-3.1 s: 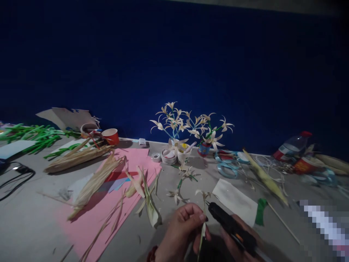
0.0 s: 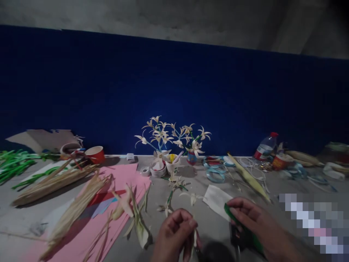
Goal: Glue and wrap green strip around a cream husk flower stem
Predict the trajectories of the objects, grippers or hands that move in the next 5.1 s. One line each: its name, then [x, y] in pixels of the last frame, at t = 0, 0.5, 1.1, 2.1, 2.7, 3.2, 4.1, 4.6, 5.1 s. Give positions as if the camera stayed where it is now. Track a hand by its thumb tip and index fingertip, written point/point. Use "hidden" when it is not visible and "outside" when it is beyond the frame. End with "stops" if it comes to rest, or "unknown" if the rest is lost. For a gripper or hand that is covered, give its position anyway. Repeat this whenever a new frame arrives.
cream husk flower with stem: [194, 211] [192, 215] [188, 210] [194, 221] [191, 218] [192, 217] [195, 218] [195, 218] [200, 218]
green strip: [236, 218] [234, 220] [215, 221] [207, 252] [209, 231] [198, 221] [202, 222] [198, 224] [194, 226]
left hand: [196, 216]/[191, 227] [193, 222]/[190, 234] [190, 221]/[187, 232] [197, 235]/[191, 241] [195, 231]/[192, 236] [196, 234]/[191, 239] [199, 236]/[193, 242] [199, 233]/[193, 243] [192, 233]/[198, 246]
right hand: [231, 206]/[227, 206] [234, 218]/[226, 207] [220, 223]/[217, 223] [204, 235]/[206, 231] [204, 229]/[208, 235] [198, 221]/[202, 226] [198, 221]/[199, 227] [202, 221]/[206, 222] [201, 222]/[202, 228]

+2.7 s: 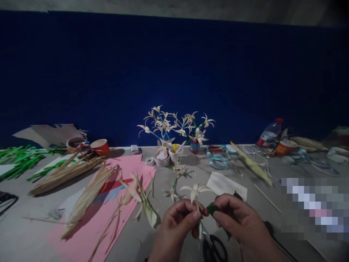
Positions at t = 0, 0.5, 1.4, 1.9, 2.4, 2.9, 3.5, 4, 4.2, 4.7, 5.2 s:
cream husk flower with stem: [196, 200] [197, 199] [200, 201] [200, 200] [205, 200] [207, 199] [205, 198] [206, 199] [205, 201] [205, 198] [206, 201]
green strip: [214, 211] [203, 203] [207, 204] [203, 205] [200, 206] [198, 202] [198, 202] [200, 204] [200, 205] [202, 203] [204, 206]
left hand: [200, 211]/[197, 216] [201, 214]/[197, 218] [204, 215]/[199, 221] [204, 213]/[199, 222] [198, 213]/[204, 224] [195, 217]/[203, 225] [197, 213]/[201, 225] [203, 214]/[200, 234] [207, 214]/[199, 231] [203, 214]/[206, 222] [209, 217]/[205, 229]
right hand: [209, 209]/[213, 215] [203, 203]/[206, 207] [202, 203]/[204, 208] [206, 203]/[210, 203] [206, 204]/[206, 208] [205, 206]/[204, 204] [202, 206]/[204, 204] [205, 209]/[205, 206] [205, 207]/[206, 203] [206, 203]/[208, 195] [208, 205]/[209, 202]

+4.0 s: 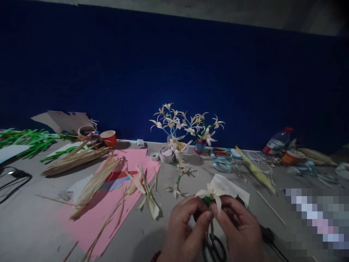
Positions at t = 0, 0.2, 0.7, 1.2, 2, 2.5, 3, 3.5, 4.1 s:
green strip: [207, 202] [207, 202] [208, 201] [211, 203] [207, 206] [212, 201] [213, 202] [219, 213] [217, 209]
left hand: [210, 210]/[205, 229] [215, 211]/[205, 226] [209, 211]/[212, 219] [218, 213]/[211, 225] [207, 207]/[214, 215] [210, 207]/[211, 214] [212, 205]/[211, 215] [218, 216]/[215, 220] [217, 213]/[211, 213]
right hand: [211, 206]/[211, 204] [212, 205]/[212, 201] [212, 201]/[215, 194] [215, 202]/[216, 201] [214, 201]/[217, 198] [216, 200]/[216, 195] [214, 199]/[215, 197] [217, 205]/[219, 202] [215, 199]/[218, 201]

